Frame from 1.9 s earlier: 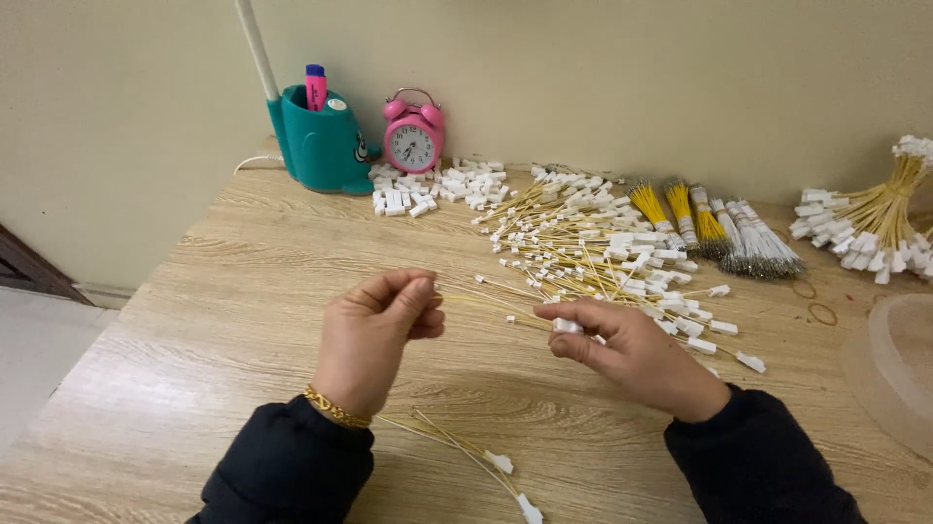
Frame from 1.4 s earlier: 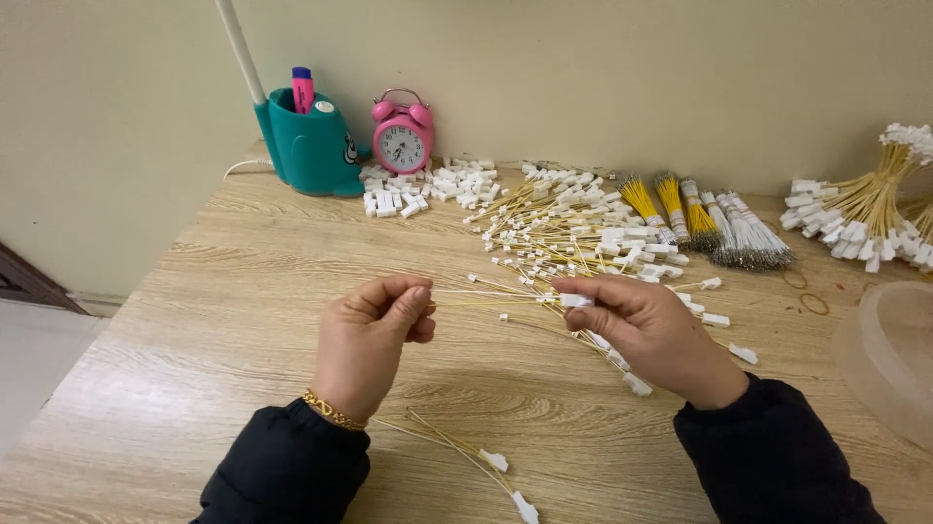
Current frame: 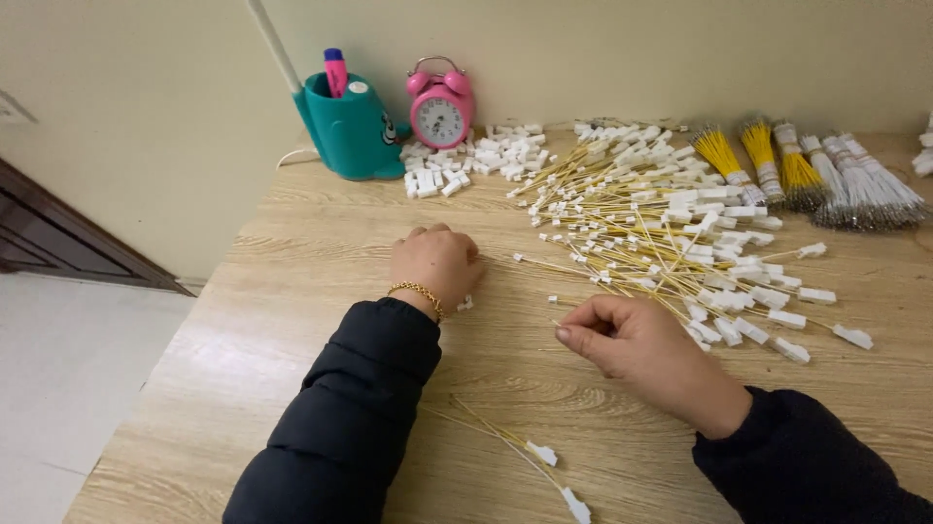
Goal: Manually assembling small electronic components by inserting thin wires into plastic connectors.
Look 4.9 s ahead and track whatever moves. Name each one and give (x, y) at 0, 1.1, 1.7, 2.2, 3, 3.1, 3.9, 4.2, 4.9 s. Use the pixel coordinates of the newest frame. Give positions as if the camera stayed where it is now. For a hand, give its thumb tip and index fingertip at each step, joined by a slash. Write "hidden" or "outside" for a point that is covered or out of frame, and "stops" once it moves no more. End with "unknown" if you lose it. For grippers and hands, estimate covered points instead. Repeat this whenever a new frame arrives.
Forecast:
yellow and white wire pair with white plug: (560, 329) (574, 354) (584, 363) (586, 365) (561, 346) (561, 344) (563, 346) stops
small white plastic connector: hidden (551, 332) (551, 340) (554, 345) (548, 344) (544, 341) (549, 350) stops
left hand: (477, 262)/(474, 257) (540, 342)/(550, 324) (540, 346)/(546, 331) (545, 351)/(547, 326) (536, 351)/(532, 320) (532, 349)/(529, 317) (538, 359)/(536, 326) stops
right hand: (567, 335)/(563, 333) (574, 344)/(570, 348) (574, 342)/(581, 361) (573, 347)/(585, 363) (568, 345)/(560, 356) (574, 360)/(565, 369) (570, 349)/(581, 360) stops

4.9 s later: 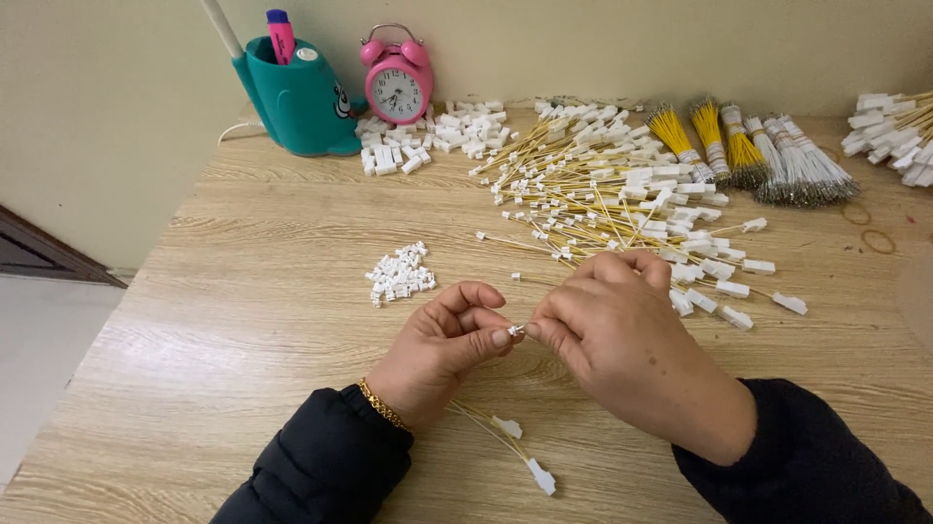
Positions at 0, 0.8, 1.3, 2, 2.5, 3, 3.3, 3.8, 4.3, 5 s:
yellow and white wire pair with white plug: (526, 327) (519, 316) (517, 321) (552, 287) (561, 294) hidden hidden hidden hidden hidden
yellow and white wire pair with white plug: (491, 431) (491, 431) (491, 431) (491, 431) (536, 432) (520, 285) (512, 291) (523, 331) (508, 297) (479, 319)
small white plastic connector: (513, 330) (505, 322) (508, 324) (532, 271) stops
left hand: (504, 337)/(500, 304) (496, 329)/(488, 296) (501, 330)/(490, 299) (464, 298)/(460, 257) (478, 299)/(482, 278) (386, 244)/(479, 269) (432, 265)/(434, 236) (518, 329)/(517, 340) (440, 294)/(442, 310) (474, 326)/(474, 323)
right hand: (534, 325)/(548, 339) (524, 324)/(536, 333) (518, 323)/(531, 338) (562, 284)/(574, 275) (542, 446)/(566, 440) (590, 285)/(623, 287) (584, 293)/(610, 295) (551, 341)/(555, 339) (562, 321)/(581, 307) (491, 317)/(491, 329)

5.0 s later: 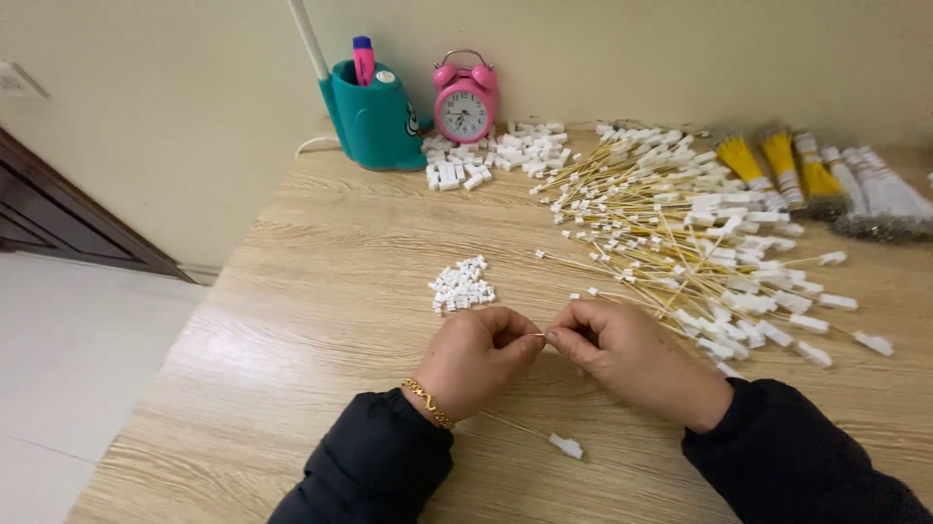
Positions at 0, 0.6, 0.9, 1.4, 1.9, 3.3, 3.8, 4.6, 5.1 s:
yellow and white wire pair with white plug: (541, 335) (555, 329) (556, 333) (566, 322) (566, 331) (586, 363) (587, 363) (587, 371) (580, 365)
small white plastic connector: hidden hidden hidden (540, 309) (546, 322) (556, 341) stops
left hand: (535, 342)/(534, 339) (486, 260)/(485, 258) (485, 254)/(484, 258) (538, 314)/(541, 299) (543, 323)/(546, 308) (551, 341)/(550, 319) stops
right hand: (553, 334)/(552, 346) (562, 328)/(563, 334) (562, 329)/(563, 337) (580, 323)/(573, 330) (577, 324)/(572, 346) (581, 336)/(585, 364) (581, 339)/(588, 365) (576, 345)/(585, 367) (577, 339)/(578, 361)

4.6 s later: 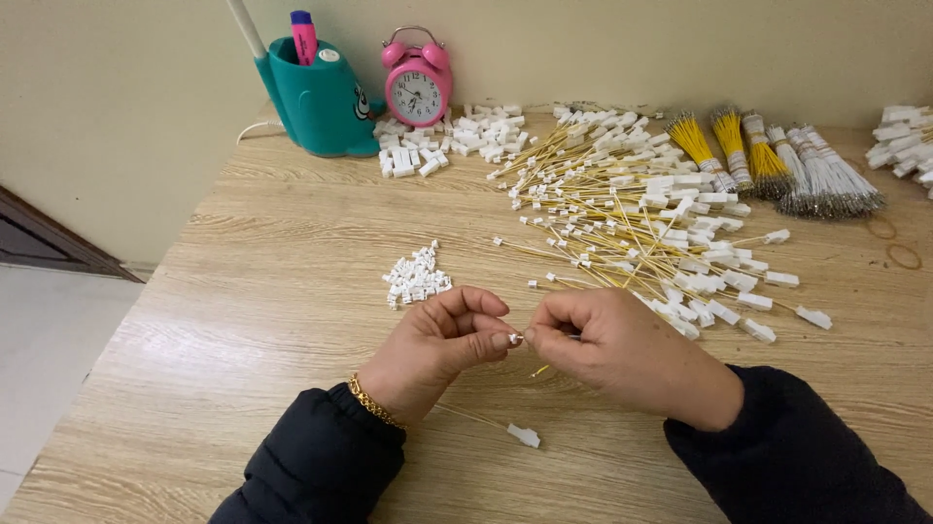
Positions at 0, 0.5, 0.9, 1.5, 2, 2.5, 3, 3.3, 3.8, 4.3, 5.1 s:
yellow and white wire pair with white plug: (544, 360) (537, 354) (514, 317) (518, 309) (521, 314) (520, 314) (519, 317) (519, 321) (516, 317) (583, 289) (582, 296)
yellow and white wire pair with white plug: (478, 419) (478, 419) (478, 419) (478, 419) (478, 419) (478, 419) (478, 419) (478, 419) (478, 419) (478, 419) (512, 334)
small white plastic connector: (515, 339) (512, 333) (490, 315) (495, 310) (500, 316) (501, 318) (501, 319) (505, 321) (506, 319) (534, 285) (523, 288)
left hand: (511, 339)/(503, 311) (512, 333)/(502, 305) (488, 315)/(479, 293) (484, 313)/(476, 291) (490, 318)/(481, 295) (491, 321)/(482, 297) (491, 323)/(484, 297) (494, 325)/(487, 301) (496, 318)/(488, 301) (482, 308)/(479, 282) (476, 301)/(498, 303)
right hand: (531, 335)/(540, 356) (532, 328)/(533, 351) (528, 327)/(523, 342) (522, 346)/(521, 354) (530, 316)/(539, 331) (534, 314)/(546, 334) (532, 316)/(545, 338) (528, 324)/(537, 341) (525, 319)/(538, 332) (587, 290)/(584, 274) (566, 332)/(581, 325)

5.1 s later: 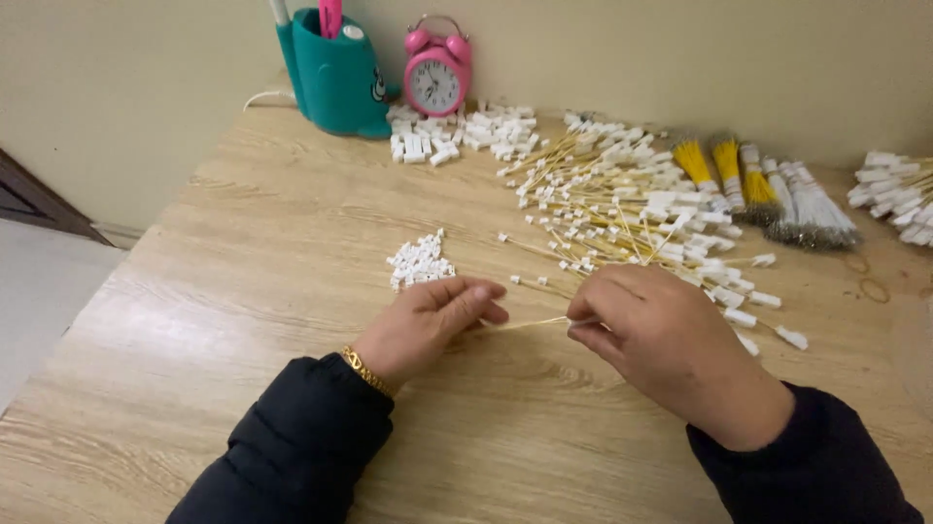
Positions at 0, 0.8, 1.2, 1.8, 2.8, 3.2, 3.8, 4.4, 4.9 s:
yellow and white wire pair with white plug: (528, 323) (535, 340) (528, 338) (502, 322) (497, 308) (520, 288) (516, 303) (528, 311) (530, 309)
left hand: (486, 292)/(504, 296) (525, 339)/(534, 337) (510, 340)/(506, 351) (492, 318)/(488, 333) (489, 301)/(489, 322) (432, 219)/(433, 215) (433, 226)/(426, 231) (488, 282)/(490, 273) (497, 301)/(504, 282)
right hand: (571, 329)/(587, 323) (546, 336)/(525, 313) (560, 334)/(531, 308) (512, 324)/(510, 309) (518, 311)/(514, 314) (527, 295)/(529, 307) (523, 302)/(522, 306) (534, 312)/(532, 314) (543, 309)/(543, 312)

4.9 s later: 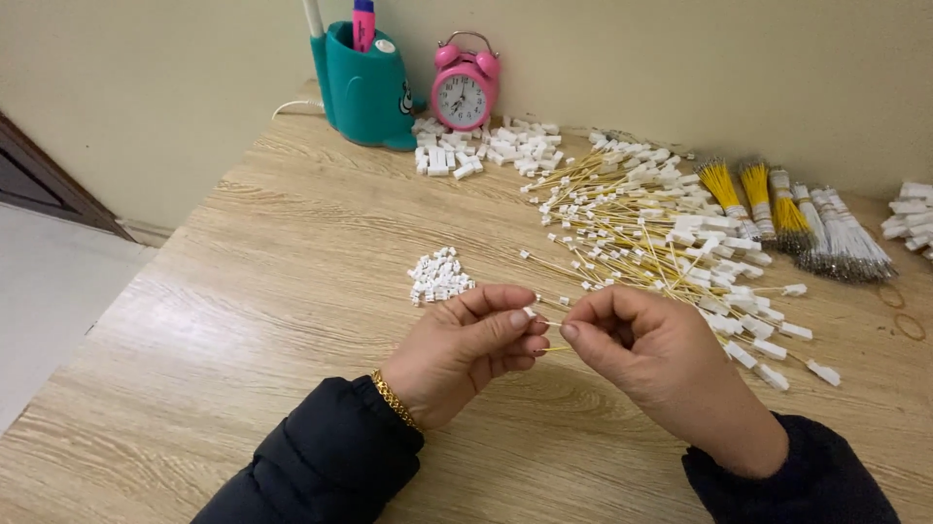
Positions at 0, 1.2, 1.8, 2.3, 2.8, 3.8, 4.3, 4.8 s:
yellow and white wire pair with white plug: (555, 332) (559, 331) (559, 333) (554, 342) (554, 341) (544, 348) (549, 329) (550, 328)
left hand: (520, 321)/(528, 301) (523, 323)/(533, 324) stops
right hand: (567, 332)/(567, 335) (574, 333)/(575, 345) (577, 337)/(574, 347) (571, 339)/(571, 349) (571, 335)/(571, 346) (551, 356)/(540, 339) (561, 332)/(572, 335) (558, 328)/(575, 335)

